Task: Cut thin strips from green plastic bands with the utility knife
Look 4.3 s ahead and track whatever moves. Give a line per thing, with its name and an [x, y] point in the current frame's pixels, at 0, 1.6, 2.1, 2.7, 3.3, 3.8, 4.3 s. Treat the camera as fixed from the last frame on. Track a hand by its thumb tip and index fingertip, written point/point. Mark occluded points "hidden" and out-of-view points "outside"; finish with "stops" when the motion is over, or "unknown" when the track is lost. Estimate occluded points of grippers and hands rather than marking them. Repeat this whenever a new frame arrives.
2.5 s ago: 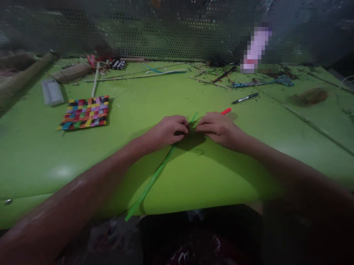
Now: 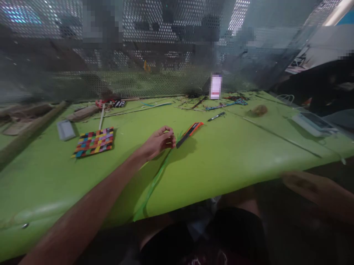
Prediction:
green plastic band: [157, 175] [156, 175] [156, 175] [156, 175] [156, 175] [159, 169] [162, 186]
orange and black utility knife: [189, 133] [189, 133] [189, 133] [189, 133] [191, 135] [192, 126] [192, 128]
left hand: [174, 133]/[171, 134] [177, 138]/[175, 132] [172, 134]/[171, 130] [173, 148]/[166, 148] [168, 146]/[164, 150] [141, 187]/[137, 194] [151, 202]/[150, 199]
right hand: [273, 179]/[265, 175] [262, 95]/[265, 96] unknown

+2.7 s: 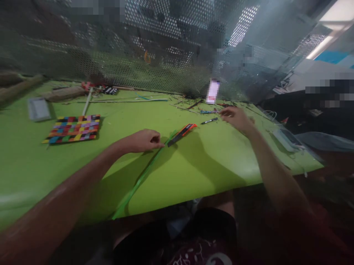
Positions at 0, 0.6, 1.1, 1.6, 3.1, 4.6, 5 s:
green plastic band: [141, 177] [141, 177] [148, 166] [149, 185] [137, 205] [140, 193] [145, 190]
orange and black utility knife: [182, 133] [184, 135] [186, 127] [186, 129] [178, 214] [177, 203] [178, 204]
left hand: [165, 146]/[157, 146] [160, 143]/[155, 147] [126, 184]/[120, 191] [135, 200]/[133, 196] [167, 210]/[160, 207] [170, 201]/[162, 203] [172, 201]/[163, 203]
right hand: [222, 117]/[220, 114] [188, 130]/[185, 132] [187, 126]/[185, 125] [185, 128]/[183, 128] [164, 200]/[178, 206] [165, 195]/[175, 200] [165, 195]/[176, 199]

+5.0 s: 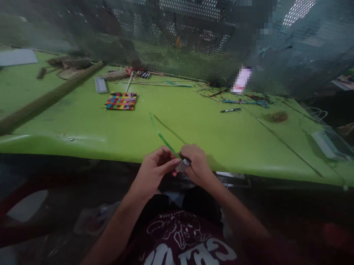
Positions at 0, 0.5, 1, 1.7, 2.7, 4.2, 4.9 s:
green plastic band: [165, 141] [167, 141] [168, 142] [170, 144] [171, 144] [173, 145] [188, 161]
orange and black utility knife: [186, 162] [187, 161] [187, 161] [189, 162] [188, 162] [192, 164] [191, 123]
left hand: [182, 159]/[175, 160] [184, 161]/[176, 161] [185, 161]/[177, 161] [189, 165]/[180, 163] [192, 166]/[182, 164] [188, 172]/[179, 160] [196, 202]/[192, 191]
right hand: [178, 158]/[185, 164] [177, 156]/[186, 163] [178, 155]/[185, 163] [180, 154]/[186, 163] [182, 156]/[188, 164] [184, 158]/[183, 162] [188, 119]/[187, 121]

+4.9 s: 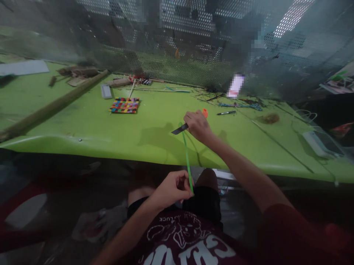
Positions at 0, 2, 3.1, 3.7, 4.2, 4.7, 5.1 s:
green plastic band: [187, 158] [190, 171] [192, 107] [185, 113] [189, 114] [187, 117] [188, 114]
orange and black utility knife: [189, 124] hidden [206, 117] [202, 129] stops
left hand: [194, 196]/[191, 186] [189, 221]/[192, 213] [201, 114]/[198, 116] [197, 120]/[196, 123] [200, 127]/[198, 127] [200, 127]/[199, 131] [201, 125]/[198, 132]
right hand: [187, 121]/[185, 122] [287, 100]/[292, 104] [200, 118]/[204, 124] [201, 128]/[200, 130] [198, 127]/[201, 131] [198, 126]/[200, 132] [202, 127]/[201, 131]

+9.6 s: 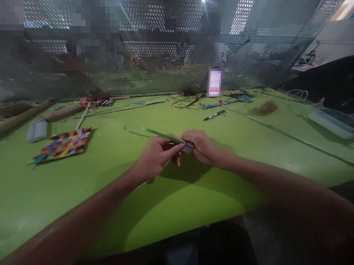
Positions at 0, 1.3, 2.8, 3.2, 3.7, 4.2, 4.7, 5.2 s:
green plastic band: [160, 135] [163, 136] [161, 136] [164, 131] [161, 129] [167, 129] [179, 141] [188, 151]
orange and black utility knife: [190, 145] [190, 146] [188, 146] [193, 134] [194, 136] [189, 145] [189, 136] [196, 122]
left hand: [187, 146]/[187, 150] [190, 149]/[186, 158] [192, 149]/[185, 159] [184, 143]/[182, 150] [185, 142]/[179, 151] [185, 152]/[180, 159] [190, 171]/[186, 174] [188, 189]/[185, 194]
right hand: [180, 142]/[188, 151] [182, 145]/[185, 153] [181, 145]/[184, 153] [184, 137]/[188, 141] [183, 141]/[182, 142] [183, 141]/[186, 144] [184, 135]/[186, 135] [193, 122]/[193, 121]

